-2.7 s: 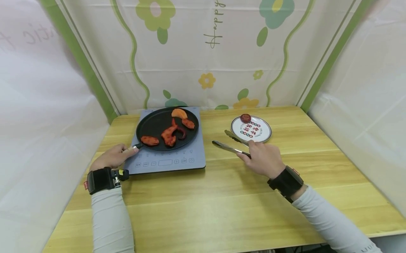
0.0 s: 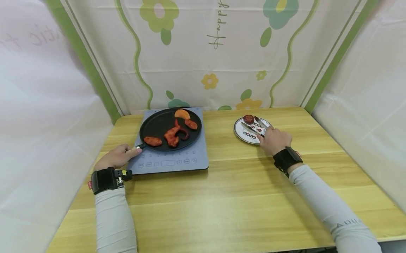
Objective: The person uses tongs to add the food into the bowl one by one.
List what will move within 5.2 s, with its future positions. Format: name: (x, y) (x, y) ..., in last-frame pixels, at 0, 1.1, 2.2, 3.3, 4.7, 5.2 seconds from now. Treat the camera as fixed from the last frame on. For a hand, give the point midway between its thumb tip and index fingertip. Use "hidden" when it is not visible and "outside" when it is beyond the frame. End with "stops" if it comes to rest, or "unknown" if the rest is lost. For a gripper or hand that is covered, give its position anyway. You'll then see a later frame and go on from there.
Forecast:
metal tongs: (257, 129) (256, 126) (256, 127) (247, 123) (224, 121) (215, 121)
round reddish-brown meatball: (249, 119) (249, 119) (250, 122) (242, 117) (217, 116) (208, 116)
right hand: (266, 137) (262, 134) (262, 136) (254, 133) (233, 130) (224, 130)

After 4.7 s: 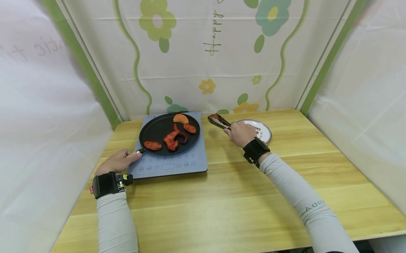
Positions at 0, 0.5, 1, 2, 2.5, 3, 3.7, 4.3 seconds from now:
metal tongs: (221, 124) (212, 124) (206, 124) (191, 122) (183, 122) (176, 124) (171, 127) (169, 127)
round reddish-brown meatball: (214, 119) (205, 119) (199, 119) (183, 118) (176, 118) (169, 121) (164, 124) (163, 126)
right hand: (230, 132) (222, 132) (215, 132) (201, 131) (192, 131) (185, 133) (178, 135) (176, 135)

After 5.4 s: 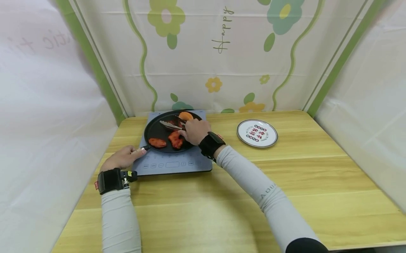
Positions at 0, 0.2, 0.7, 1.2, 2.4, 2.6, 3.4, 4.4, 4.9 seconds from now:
metal tongs: (176, 124) (177, 124) (182, 126) (186, 127) (202, 129) (207, 130) (226, 133) (241, 137) (249, 138)
right hand: (185, 133) (187, 133) (192, 134) (195, 137) (211, 136) (215, 137) (233, 143) (249, 146) (258, 144)

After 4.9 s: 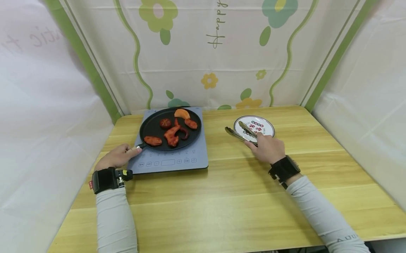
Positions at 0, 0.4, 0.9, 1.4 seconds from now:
metal tongs: (245, 134) (250, 134) (253, 133) (255, 132)
right hand: (254, 141) (259, 142) (262, 143) (263, 141)

